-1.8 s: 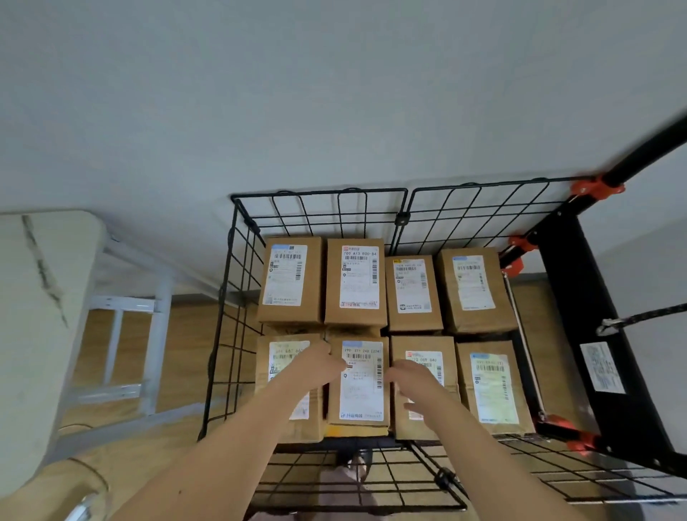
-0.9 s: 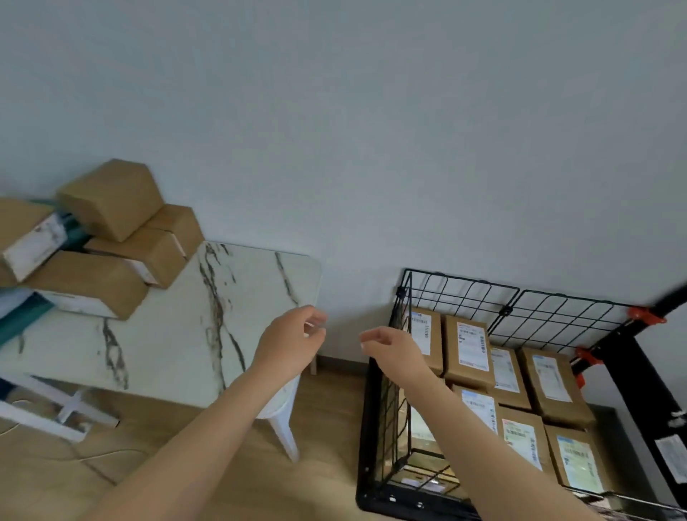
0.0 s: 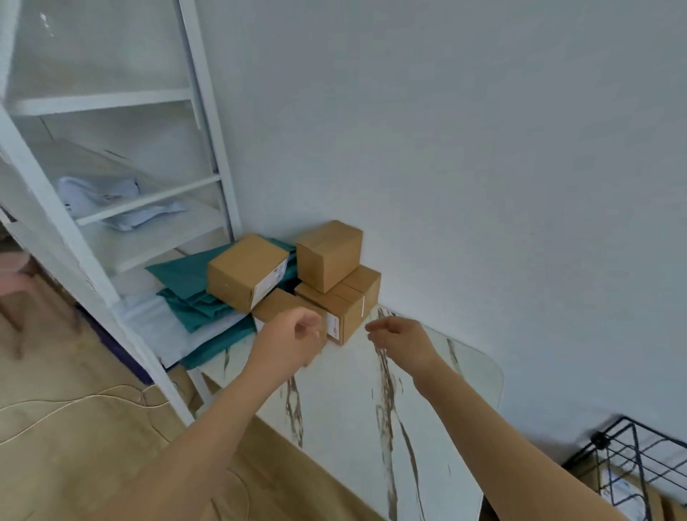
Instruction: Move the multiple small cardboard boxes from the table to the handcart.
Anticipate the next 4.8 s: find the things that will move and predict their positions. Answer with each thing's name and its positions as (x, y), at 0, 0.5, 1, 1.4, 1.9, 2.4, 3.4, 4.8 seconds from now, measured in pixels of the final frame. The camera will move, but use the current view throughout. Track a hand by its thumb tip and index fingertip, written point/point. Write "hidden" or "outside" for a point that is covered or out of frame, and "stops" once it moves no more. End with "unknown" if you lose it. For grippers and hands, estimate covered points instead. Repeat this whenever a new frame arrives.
small cardboard box with white label: (328, 255) (328, 255) (327, 255) (336, 258) (351, 255) (374, 298) (617, 518) outside
left hand: (316, 327)/(321, 315) (290, 247)/(293, 235) (284, 218)/(295, 211) (287, 217)/(296, 211) (309, 213)/(313, 205) (365, 267)/(370, 278) (628, 480)/(600, 456) outside
right hand: (374, 337)/(363, 329) (336, 257)/(335, 246) (303, 232)/(329, 220) (306, 243)/(339, 222) (339, 233)/(372, 225) (372, 281)/(387, 272) outside outside

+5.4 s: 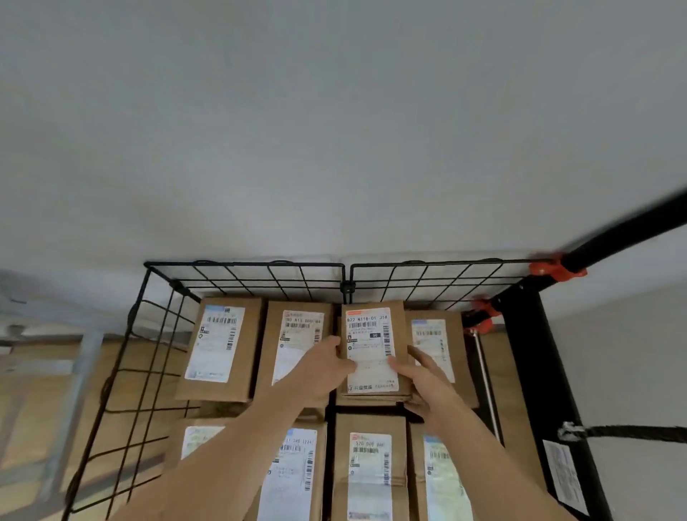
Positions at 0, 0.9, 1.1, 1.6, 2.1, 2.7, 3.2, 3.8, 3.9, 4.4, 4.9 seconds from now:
left hand: (353, 365)/(348, 346) (328, 367)/(325, 338) (286, 380)/(291, 348) outside unknown
right hand: (385, 364)/(399, 346) (395, 371)/(399, 353) (373, 384)/(368, 364) outside outside outside outside outside outside outside outside

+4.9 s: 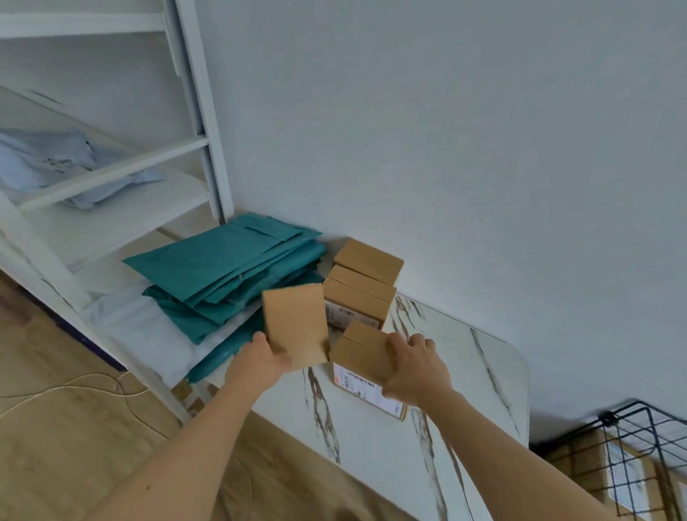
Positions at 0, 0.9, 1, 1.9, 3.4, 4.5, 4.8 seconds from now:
small cardboard box with white label: (370, 368) (429, 392) (452, 397) outside outside outside outside
left hand: (288, 357)/(267, 347) (381, 379)/(371, 377) (412, 385)/(398, 384) outside outside outside outside
right hand: (385, 384)/(387, 339) (459, 430)/(473, 396) (486, 446)/(497, 415) outside outside outside outside

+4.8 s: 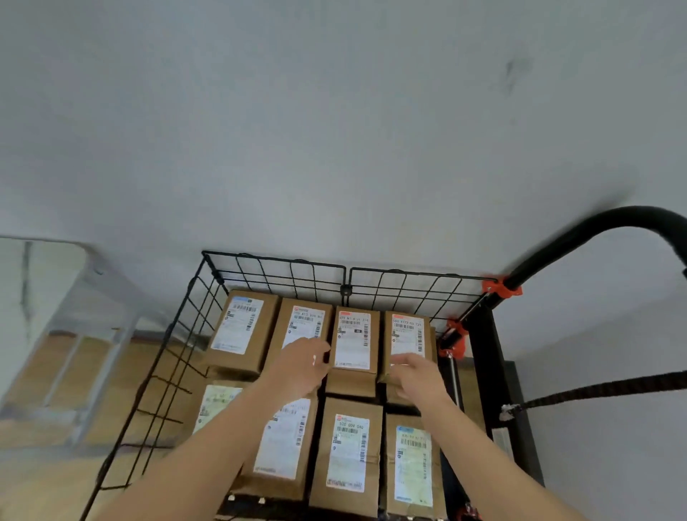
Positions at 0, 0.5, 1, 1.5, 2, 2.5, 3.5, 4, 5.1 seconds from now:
small taped cardboard box with white label: outside outside outside outside outside outside outside outside (164, 458)
left hand: (326, 359)/(331, 341) (52, 451)/(79, 406) outside outside outside outside outside outside (99, 472)/(134, 423)
right hand: (393, 369)/(384, 358) (133, 452)/(117, 443) outside outside outside outside outside outside outside/(176, 475)

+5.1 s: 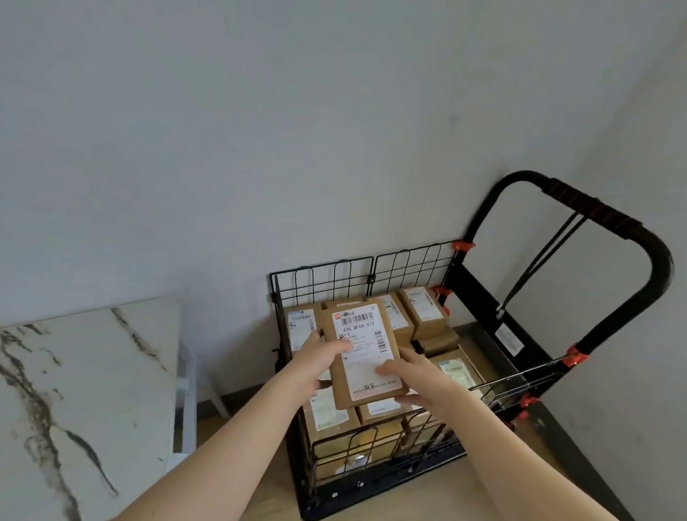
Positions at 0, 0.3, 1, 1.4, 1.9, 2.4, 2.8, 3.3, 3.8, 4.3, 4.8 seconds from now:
small taped cardboard box with white label: (363, 351) (394, 332) (424, 354) (414, 354) (409, 350) stops
left hand: (353, 344)/(342, 332) (385, 324)/(374, 317) (414, 337)/(410, 334) (408, 350)/(398, 351) (400, 347)/(400, 348) (366, 360)/(361, 358) (351, 347)/(349, 344) (251, 354)/(251, 343) outside outside outside
right hand: (374, 372)/(380, 348) (404, 347)/(410, 332) (433, 349)/(428, 345) (430, 352)/(423, 347) (421, 349)/(414, 346) (403, 341)/(392, 343) (386, 333)/(371, 333) (285, 344)/(274, 344) (41, 436)/(17, 442) outside outside

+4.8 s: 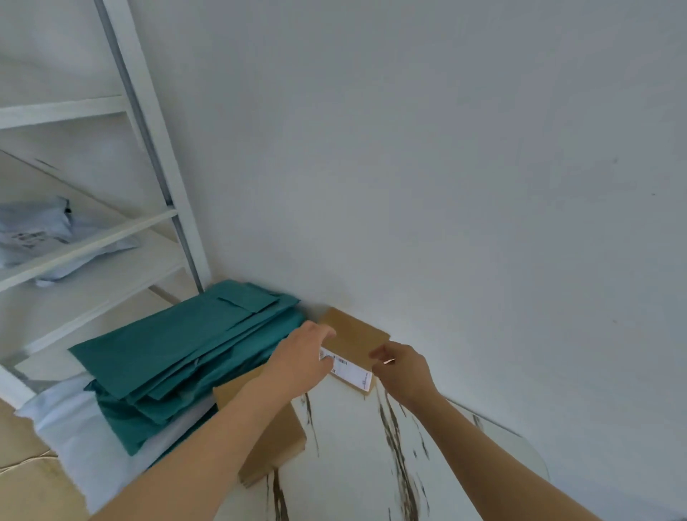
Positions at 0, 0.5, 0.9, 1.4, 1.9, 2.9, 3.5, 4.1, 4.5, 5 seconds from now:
small cardboard box with white label: (353, 348) (352, 352) (356, 359) (388, 394) (515, 476) outside outside outside outside outside
left hand: (333, 351)/(337, 325) (317, 339)/(320, 313) (326, 343)/(324, 313) (362, 354)/(358, 333) (507, 485)/(461, 447) unknown
right hand: (380, 363)/(368, 352) (363, 350)/(363, 332) (355, 377)/(364, 335) (389, 414)/(412, 374) outside unknown

